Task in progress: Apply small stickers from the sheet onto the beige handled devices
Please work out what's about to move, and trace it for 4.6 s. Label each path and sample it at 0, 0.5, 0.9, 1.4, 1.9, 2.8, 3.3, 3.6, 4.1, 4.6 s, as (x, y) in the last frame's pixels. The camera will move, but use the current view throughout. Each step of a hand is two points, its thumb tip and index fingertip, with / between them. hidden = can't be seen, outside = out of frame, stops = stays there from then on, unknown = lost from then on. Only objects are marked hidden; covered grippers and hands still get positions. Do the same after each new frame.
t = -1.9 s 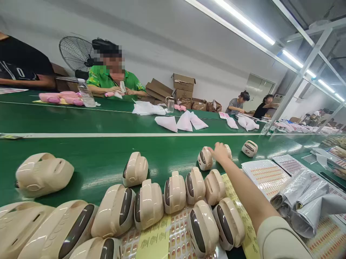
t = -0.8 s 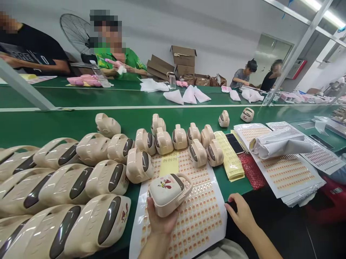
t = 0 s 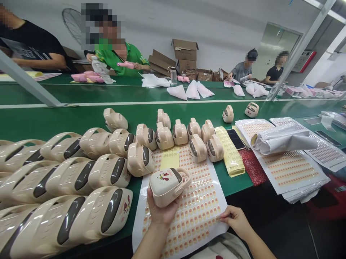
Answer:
beige handled device: (167, 186) (177, 187) (176, 187) (178, 189) (180, 194) (163, 192) (166, 191) (167, 191) (168, 192) (184, 209)
left hand: (150, 191)/(162, 174) (160, 191)/(171, 177) (163, 190)/(176, 179) (164, 191)/(176, 180) (168, 194)/(178, 183) (144, 201)/(157, 179) (148, 201)/(159, 180) (150, 200)/(159, 179) (149, 200)/(158, 181) (187, 231)/(182, 193)
right hand: (219, 220)/(222, 222) (192, 190)/(194, 191) (188, 188)/(189, 191) (191, 189)/(194, 183) (197, 196)/(188, 193) (222, 219)/(221, 206) (216, 220)/(214, 220) (215, 220)/(215, 214) (226, 211)/(228, 211) (188, 196)/(189, 197)

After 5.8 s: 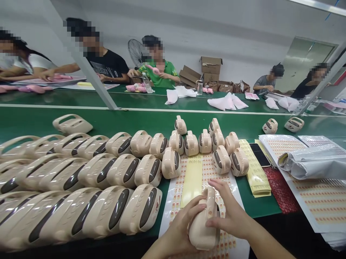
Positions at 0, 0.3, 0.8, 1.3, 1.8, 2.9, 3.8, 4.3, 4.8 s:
beige handled device: (204, 226) (200, 228) (187, 215) (186, 214) (183, 212) (195, 198) (194, 197) (194, 196) (193, 195)
left hand: (206, 253)/(205, 206) (204, 249)/(202, 209) (190, 239)/(177, 201) (187, 239)/(177, 199) (183, 236)/(175, 195) (187, 184)/(188, 178) (187, 185)/(188, 178) (186, 184)/(186, 177) (177, 180)/(191, 176)
right hand: (204, 226)/(205, 186) (201, 213)/(198, 190) (202, 162)/(200, 163) (202, 159)/(202, 159) (198, 158)/(199, 160) (200, 194)/(201, 196) (202, 193)/(201, 197) (203, 190)/(200, 196) (218, 188)/(219, 178)

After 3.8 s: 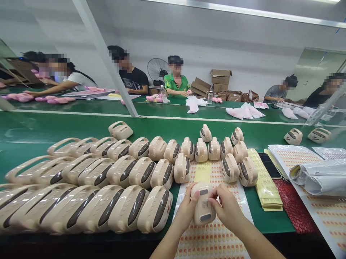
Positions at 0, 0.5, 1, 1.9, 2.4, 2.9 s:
beige handled device: (203, 204) (203, 203) (202, 202) (262, 135) (269, 138) (269, 138)
beige handled device: (237, 135) (237, 135) (237, 135) (237, 135) (242, 124) (223, 135)
left hand: (197, 190)/(197, 184) (196, 189)/(195, 183) (188, 185)/(201, 182) unknown
right hand: (211, 200)/(210, 204) (212, 197)/(209, 203) (227, 197)/(228, 187) (266, 129)/(272, 121) (249, 132)/(255, 124) (231, 131)/(237, 115)

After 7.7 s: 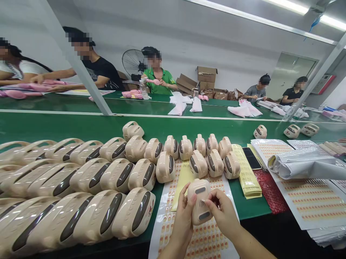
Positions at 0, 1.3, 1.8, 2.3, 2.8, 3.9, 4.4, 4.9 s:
beige handled device: (200, 201) (179, 208) (168, 220) (175, 223) (178, 210) (169, 202) (159, 246) (164, 244)
white sheet of orange stickers: (197, 219) (197, 219) (197, 219) (202, 223) (199, 220) (194, 218) (199, 212) (199, 212)
left hand: (194, 191)/(190, 183) (165, 208)/(168, 191) (147, 218)/(163, 201) (153, 222)/(169, 204) (167, 208)/(174, 199) (149, 203)/(158, 193) (130, 249)/(141, 227) unknown
right hand: (206, 200)/(207, 205) (254, 178)/(257, 180) (245, 191)/(247, 188) (226, 255)/(222, 230) (226, 212)/(224, 197) (209, 192)/(204, 184) (239, 247)/(242, 238) (218, 256)/(216, 236)

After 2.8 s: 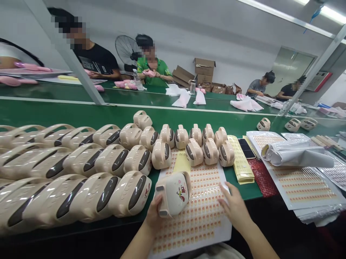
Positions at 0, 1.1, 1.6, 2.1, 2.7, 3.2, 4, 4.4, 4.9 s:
beige handled device: (173, 194) (164, 186) (155, 225) (160, 224) (165, 223) (172, 210) (180, 207) stops
white sheet of orange stickers: (195, 205) (189, 201) (194, 195) stops
left hand: (162, 192)/(169, 184) (145, 187)/(154, 178) (126, 228)/(137, 209) unknown
right hand: (220, 196)/(219, 183) (204, 179)/(199, 172) (232, 227)/(235, 219) (211, 234)/(210, 218) (213, 227)/(210, 228) (238, 214)/(234, 208) (198, 204)/(200, 208) (196, 206)/(197, 212) (196, 205)/(195, 201)

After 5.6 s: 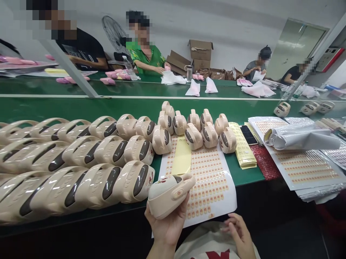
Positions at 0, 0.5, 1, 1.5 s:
beige handled device: (169, 196) (170, 198) (187, 200) (196, 210)
left hand: (148, 203)/(165, 182) (148, 204)/(164, 186) (192, 220)/(174, 182) (192, 232)/(194, 188)
right hand: (230, 221)/(228, 216) (209, 217)/(210, 216) (240, 194)/(236, 192) (205, 199)/(199, 190)

